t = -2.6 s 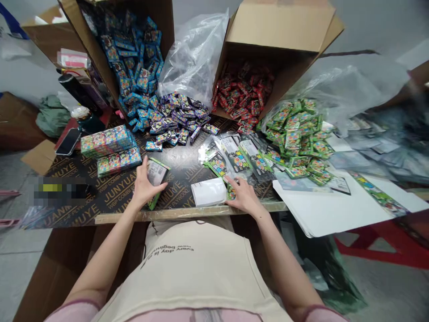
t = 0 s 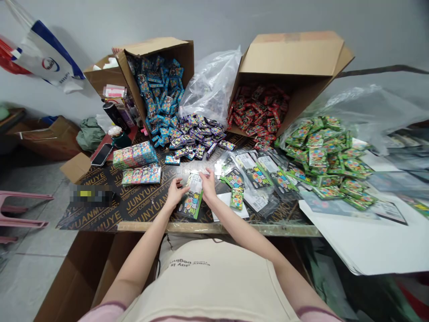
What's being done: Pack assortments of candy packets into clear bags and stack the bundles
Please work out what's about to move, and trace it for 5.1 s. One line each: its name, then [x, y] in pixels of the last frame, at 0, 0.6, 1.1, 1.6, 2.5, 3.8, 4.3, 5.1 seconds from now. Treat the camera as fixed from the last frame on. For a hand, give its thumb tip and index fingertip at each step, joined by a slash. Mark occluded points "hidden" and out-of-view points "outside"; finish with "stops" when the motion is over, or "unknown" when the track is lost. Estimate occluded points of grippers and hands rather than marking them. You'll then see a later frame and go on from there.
left hand: [189, 187]/[182, 179] [181, 173]/[187, 177] [183, 180]/[183, 178] [187, 186]/[185, 184] [193, 188]/[197, 186] [190, 188]/[191, 191] [189, 189]/[189, 192] [182, 186]/[186, 182]
right hand: [200, 171]/[201, 166] [204, 169]/[200, 175] [200, 178]/[194, 178] [198, 183]/[198, 182] [201, 184]/[201, 186] [219, 199]/[218, 205] [204, 179]/[209, 181] [199, 183]/[195, 180]

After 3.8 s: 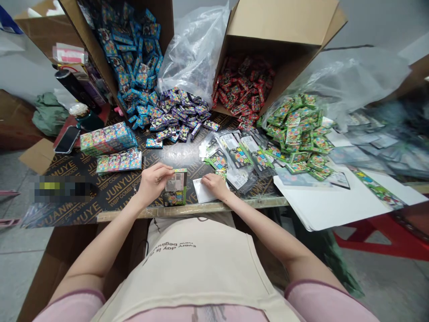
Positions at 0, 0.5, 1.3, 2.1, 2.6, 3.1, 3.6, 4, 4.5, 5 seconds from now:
clear candy bag with printed green and black card: [176, 187] [172, 188] [170, 186] [159, 177] [174, 185] [172, 184] [168, 185] [166, 186] stops
left hand: [172, 173]/[174, 176] [171, 174]/[171, 176] [164, 171]/[168, 166] [171, 195]/[178, 184] [173, 166]/[174, 160] [172, 167]/[170, 165] [173, 170]/[172, 169] [172, 173]/[171, 173] [166, 173]/[166, 174] [171, 172]/[165, 175]
right hand: [203, 181]/[202, 186] [187, 162]/[193, 164] [183, 166]/[179, 163] [199, 182]/[198, 184] [197, 182]/[196, 184] [186, 165]/[189, 153] [178, 165]/[180, 153] [181, 170]/[177, 162] [165, 167]/[172, 168] [163, 169]/[171, 169]

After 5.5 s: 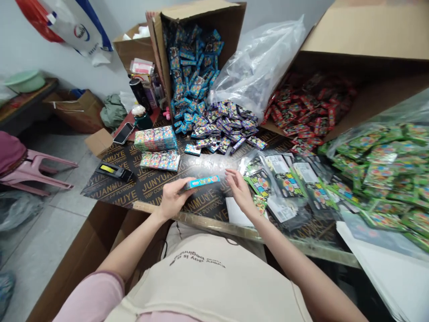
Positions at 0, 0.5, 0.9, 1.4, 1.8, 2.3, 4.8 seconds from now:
clear candy bag with printed green and black card: [202, 182] [160, 159] [157, 155] stops
clear candy bag with printed green and black card: hidden [313, 181] [313, 181] [305, 186] [304, 242] [290, 299] [180, 285]
left hand: [193, 188]/[195, 181] [168, 169]/[171, 162] [172, 164]/[167, 154] [183, 200]/[177, 193] [211, 189]/[221, 197] [221, 201]/[241, 205] [207, 217]/[205, 231]
right hand: [225, 176]/[223, 172] [214, 206]/[211, 203] [223, 208]/[220, 202] [293, 184]/[311, 182] [292, 214]/[271, 199] [256, 227]/[236, 225] [211, 219]/[207, 215]

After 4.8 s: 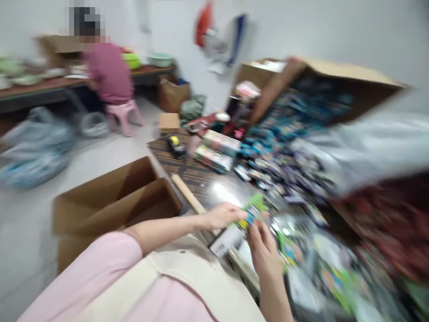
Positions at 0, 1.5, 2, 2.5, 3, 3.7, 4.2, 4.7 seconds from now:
clear candy bag with printed green and black card: [238, 228] [271, 217] [273, 206] [269, 215] [274, 217] [281, 222] [262, 188] [228, 199]
left hand: [257, 217]/[242, 227] [270, 214]/[269, 217] [267, 198]/[258, 202] [258, 213]/[258, 207] [267, 200]/[267, 202] [270, 209]/[270, 209] [241, 173]/[239, 170] [219, 181]/[218, 176]
right hand: [248, 225]/[241, 222] [294, 216]/[300, 207] [266, 212]/[262, 206] [264, 217]/[263, 212] [281, 213]/[282, 210] [283, 217]/[279, 216] [270, 194]/[281, 185] [248, 178]/[244, 176]

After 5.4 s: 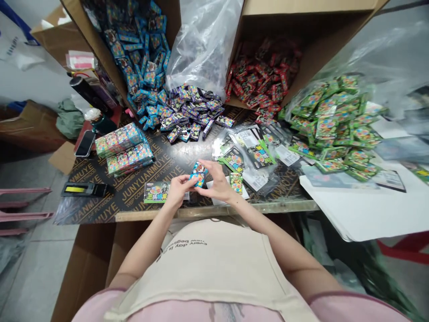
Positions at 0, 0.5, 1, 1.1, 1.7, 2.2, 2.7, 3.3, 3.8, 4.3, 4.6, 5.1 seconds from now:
clear candy bag with printed green and black card: [164, 193] [171, 190] [174, 185] [173, 184] [180, 185] [171, 190] [178, 186] [179, 186] [177, 186] [174, 183] [176, 191] [178, 192]
blue candy packet: [198, 174] [200, 184] [193, 181] hidden hidden hidden hidden hidden hidden hidden hidden hidden
purple candy packet: hidden hidden hidden [196, 132] [195, 133] [199, 177] [206, 181] [208, 182] [204, 182] hidden hidden hidden
left hand: [197, 179]/[196, 177] [182, 199]/[182, 172] [184, 196]/[177, 165] [183, 193]/[174, 162] [187, 181]/[179, 164] [196, 176]/[196, 178] [189, 195]/[185, 167] [189, 197]/[186, 164] [187, 199]/[181, 166] [186, 193]/[172, 161] [185, 197]/[183, 174] [186, 199]/[187, 181]
right hand: [198, 186]/[199, 161] [200, 192]/[196, 172] [194, 200]/[194, 169] [192, 196]/[191, 168] [196, 135]/[192, 131] [202, 188]/[199, 163] [206, 192]/[202, 169] [210, 193]/[197, 164] [207, 195]/[195, 166] [196, 191]/[193, 164] [224, 141]/[230, 123] [252, 112]/[259, 94]

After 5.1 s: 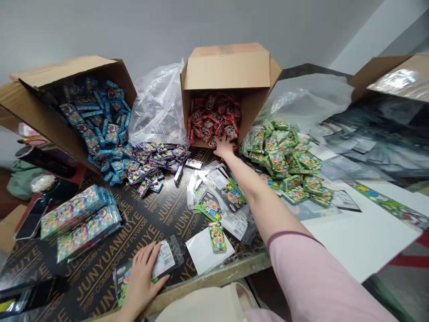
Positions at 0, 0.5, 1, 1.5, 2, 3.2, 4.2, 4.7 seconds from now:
clear candy bag with printed green and black card: [149, 267] [146, 269] [147, 271] [147, 272] [146, 270] [146, 270] [144, 270] [136, 292]
cardboard box of red candy packets: [225, 94] [225, 94] [223, 96] [241, 88] [232, 84] [238, 85] [236, 99] [236, 99]
handful of red candy packets: [221, 143] [198, 160] [197, 161] [197, 161] hidden hidden hidden hidden
red candy packet: hidden hidden hidden hidden hidden [220, 185] [220, 185] [213, 220]
left hand: [162, 271]/[160, 244] [162, 271]/[160, 244] [162, 270]/[161, 245] [162, 270]/[161, 245] [163, 271]/[160, 245] [163, 271]/[160, 245] [163, 270]/[160, 244] [184, 253]/[189, 238]
right hand: [214, 152]/[216, 137] [208, 164]/[201, 155] [222, 74]/[213, 85] [220, 127]/[218, 127] [209, 118]/[208, 118] [262, 94]/[264, 98] [214, 177]/[212, 152] [215, 238]/[221, 198]

